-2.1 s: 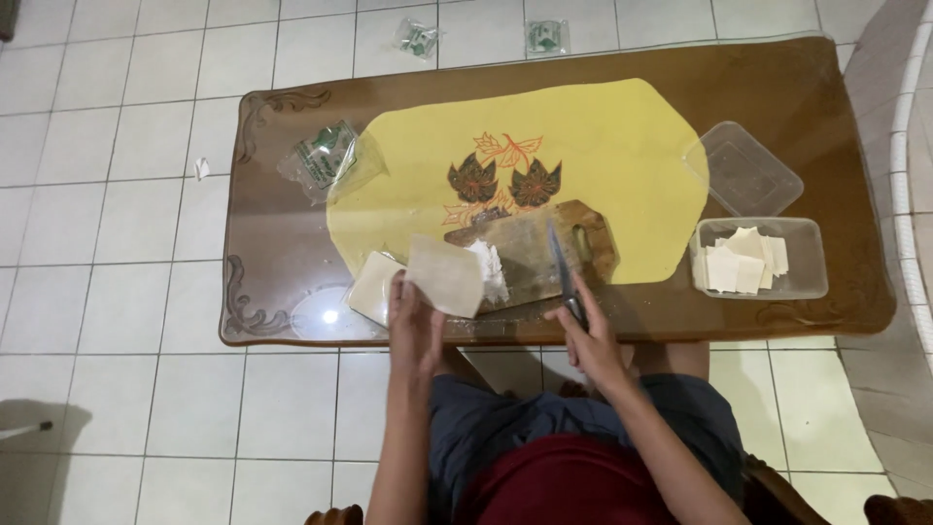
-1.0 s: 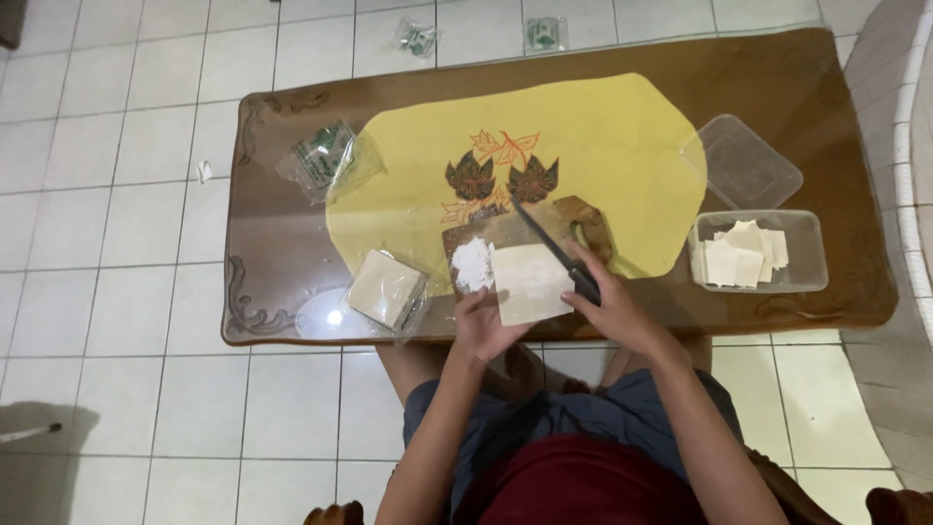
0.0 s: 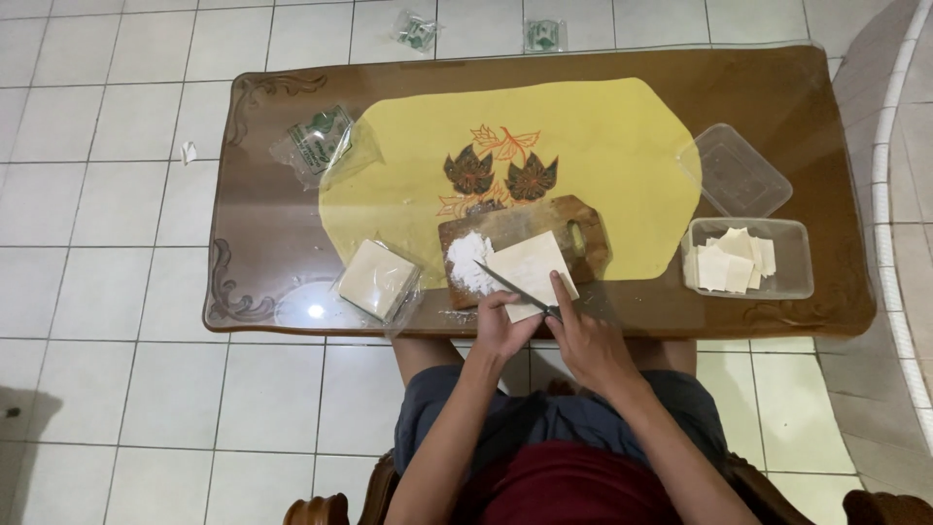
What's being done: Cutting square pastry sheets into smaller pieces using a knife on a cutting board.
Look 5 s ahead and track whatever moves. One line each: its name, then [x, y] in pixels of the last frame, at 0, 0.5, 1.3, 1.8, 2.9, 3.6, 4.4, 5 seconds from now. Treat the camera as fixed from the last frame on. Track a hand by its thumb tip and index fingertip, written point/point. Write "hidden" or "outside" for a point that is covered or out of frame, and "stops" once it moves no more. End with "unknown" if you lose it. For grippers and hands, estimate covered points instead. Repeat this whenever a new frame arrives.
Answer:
square pastry sheet: [531, 274] [515, 260] [489, 264] [490, 264] [486, 268] [492, 272] [489, 281] [498, 281]
black-handled knife: [525, 296] [521, 280] [506, 287] [528, 270] [506, 288] [513, 280] [538, 274] [542, 274]
left hand: [523, 303]/[532, 273] [514, 287]/[519, 268] [493, 267]/[494, 262] [490, 285]/[489, 262] [487, 282]/[488, 262] [492, 288]/[494, 273] [488, 291]/[488, 277] [496, 296]/[495, 281]
right hand: [548, 322]/[550, 273] [546, 307]/[552, 261] [534, 310]/[541, 268] [543, 301]/[555, 261] [527, 307]/[538, 265] [529, 298]/[540, 251] [545, 286]/[561, 246] [545, 287]/[558, 253]

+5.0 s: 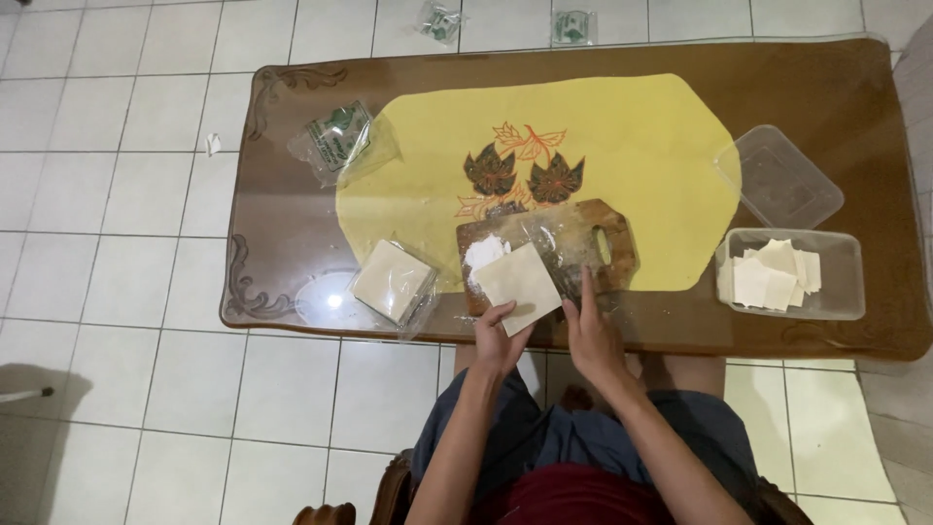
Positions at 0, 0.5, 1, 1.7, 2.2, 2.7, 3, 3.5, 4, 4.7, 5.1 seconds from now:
square pastry sheet: [518, 287] [515, 287] [517, 289] [516, 294] [522, 297] [524, 296] [527, 293] [556, 283] [537, 311] [518, 294] [512, 288]
black-handled knife: [564, 286] [535, 301] [547, 296] [552, 291] [569, 287] [580, 280] [573, 266] [583, 179] [540, 255] [549, 290] [532, 302]
left hand: [515, 303]/[514, 286] [514, 303]/[515, 285] [515, 304]/[516, 284] [510, 310]/[511, 288] [515, 311]/[515, 286] [514, 310]/[515, 287] [520, 303]/[521, 279] [471, 285]/[544, 277] [535, 304]/[545, 290] [513, 294]/[523, 268] [508, 278]/[524, 256]
right hand: [568, 300]/[582, 264] [546, 319]/[557, 274] [549, 319]/[560, 275] [551, 310]/[567, 271] [565, 303]/[583, 263] [575, 298]/[594, 257] [555, 309]/[590, 260] [570, 241]/[599, 170] [534, 280]/[537, 226] [565, 309]/[578, 267] [548, 319]/[559, 274]

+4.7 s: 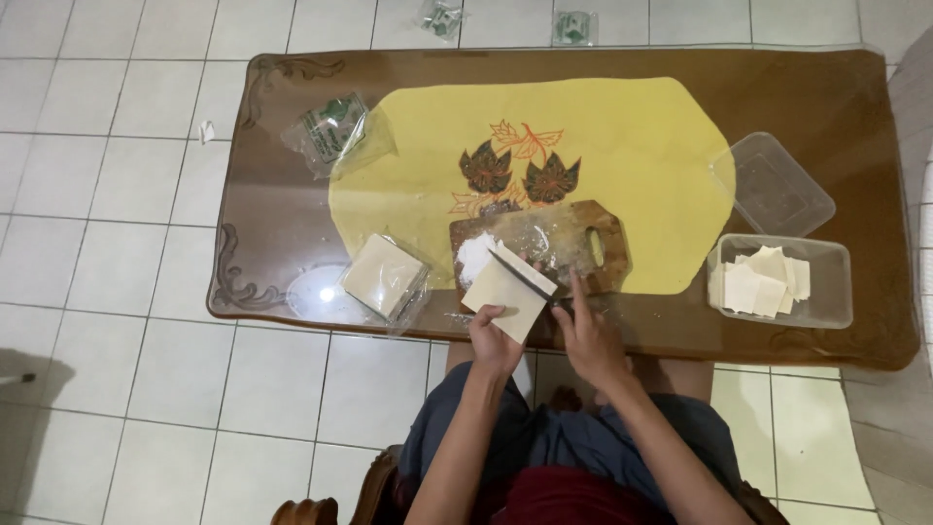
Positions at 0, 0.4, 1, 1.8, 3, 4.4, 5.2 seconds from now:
black-handled knife: [539, 290] [522, 301] [522, 307] [547, 287] stops
left hand: [503, 293]/[514, 267] [499, 277]/[516, 255] [497, 287]/[510, 261] [492, 294]/[505, 279] [503, 299]/[511, 283] [499, 301]/[510, 288] [495, 288]/[508, 270]
right hand: [554, 309]/[569, 268] [537, 319]/[550, 274] [528, 319]/[543, 274] [557, 299]/[579, 260] [551, 303]/[571, 268] [549, 310]/[566, 277] [550, 303]/[568, 267]

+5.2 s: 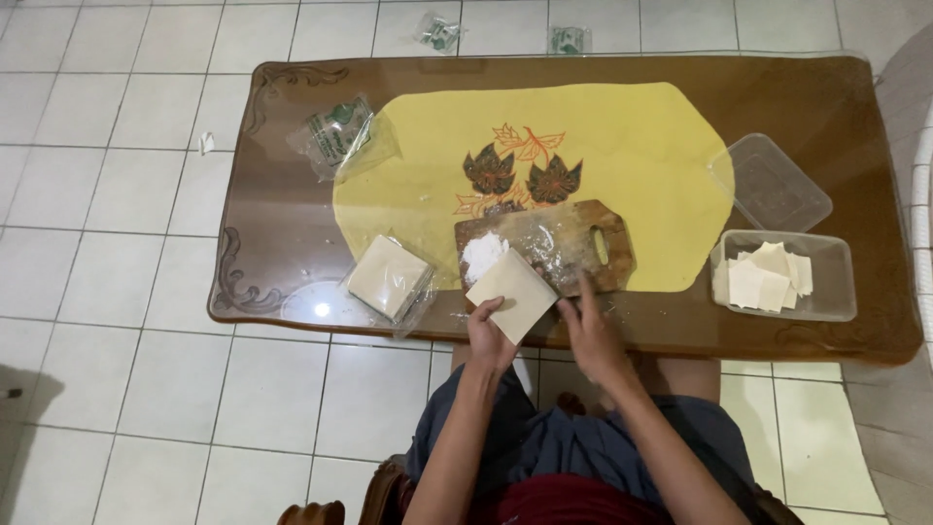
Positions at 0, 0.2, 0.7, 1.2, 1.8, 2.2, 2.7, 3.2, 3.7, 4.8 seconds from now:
square pastry sheet: [512, 296] [509, 298] [512, 291] [520, 295] [515, 296] [512, 295] [515, 294] [537, 261] [522, 286] [516, 291]
black-handled knife: [551, 284] [532, 306] [557, 290] [549, 298] [554, 287] [547, 294] [570, 273] [568, 275] [552, 308] [541, 302]
left hand: [505, 287]/[516, 271] [504, 284]/[515, 264] [502, 285]/[514, 273] [520, 284]/[534, 270] [520, 280]/[536, 270] [515, 281]/[530, 267] [519, 280]/[532, 264] [507, 275]/[524, 251] [519, 270]/[531, 249] [519, 299]/[522, 278]
right hand: [561, 300]/[578, 266] [550, 321]/[562, 283] [570, 309]/[585, 277] [563, 316]/[575, 281] [563, 304]/[578, 272] [563, 304]/[576, 271] [562, 300]/[581, 279] [566, 286]/[567, 270] [559, 323]/[555, 316] [552, 308]/[553, 311]

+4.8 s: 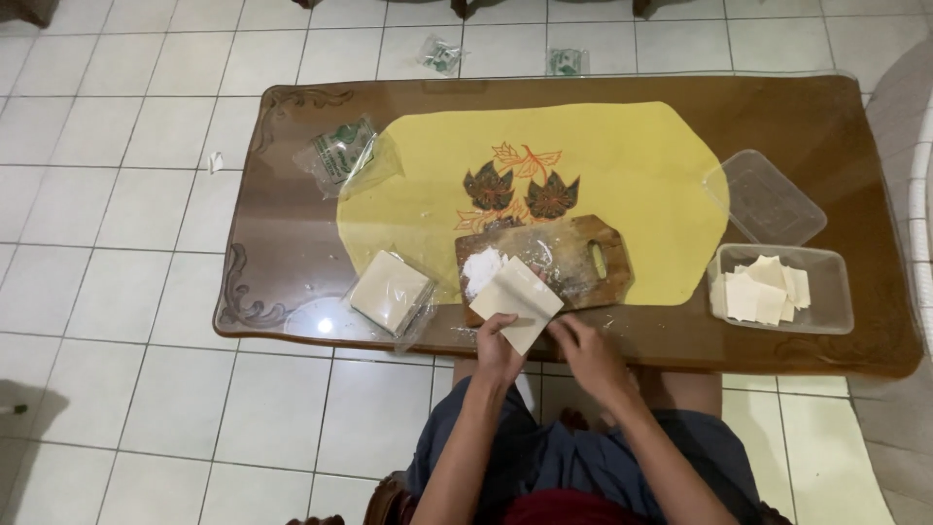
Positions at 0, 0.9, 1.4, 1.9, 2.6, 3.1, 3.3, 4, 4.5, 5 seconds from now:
black-handled knife: [541, 314] [554, 300] [545, 312] [532, 324] [542, 311] [528, 324] [540, 316] [539, 321] [555, 310] [540, 322]
left hand: [519, 311]/[522, 290] [523, 306]/[528, 283] [523, 297]/[534, 278] [515, 316]/[520, 297] [518, 318]/[513, 298] [522, 313]/[516, 297] [520, 315]/[515, 301] [516, 315]/[512, 296] [517, 316]/[509, 301] [518, 323]/[505, 302]
right hand: [551, 319]/[552, 322] [562, 310]/[572, 313] [551, 321]/[554, 326] [544, 329]/[546, 330] [551, 318]/[557, 322] [539, 331]/[539, 342] [547, 320]/[550, 331] [545, 329]/[547, 332] [564, 319]/[565, 322] [546, 331]/[550, 335]

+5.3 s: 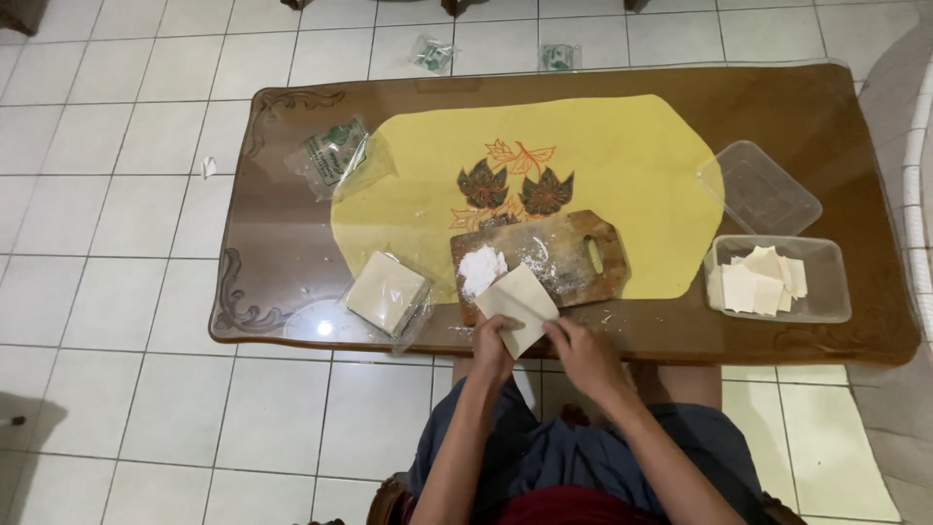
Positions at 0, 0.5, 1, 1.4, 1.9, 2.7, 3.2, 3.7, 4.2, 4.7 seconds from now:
square pastry sheet: [516, 308] [511, 307] [510, 309] [519, 308] [547, 290] [532, 309] [520, 308] [519, 310] [520, 315] [517, 308]
black-handled knife: [538, 315] [525, 319] [547, 305] [565, 273] [507, 327] [558, 316] [543, 313] [556, 299] [566, 293] [561, 302]
left hand: [517, 320]/[503, 299] [513, 314]/[496, 296] [514, 315]/[500, 293] [517, 303]/[509, 280] [506, 282]/[531, 269] [538, 315]/[536, 290] [523, 317]/[517, 295] [520, 320]/[519, 300] [517, 318]/[520, 296] [510, 312]/[512, 293]
right hand: [542, 325]/[550, 337] [536, 325]/[545, 346] [557, 319]/[565, 326] [549, 311]/[557, 315] [547, 328]/[538, 324] [566, 327]/[567, 334] [552, 316]/[553, 324] [562, 307]/[559, 322] [569, 302]/[573, 312] [571, 312]/[580, 323]

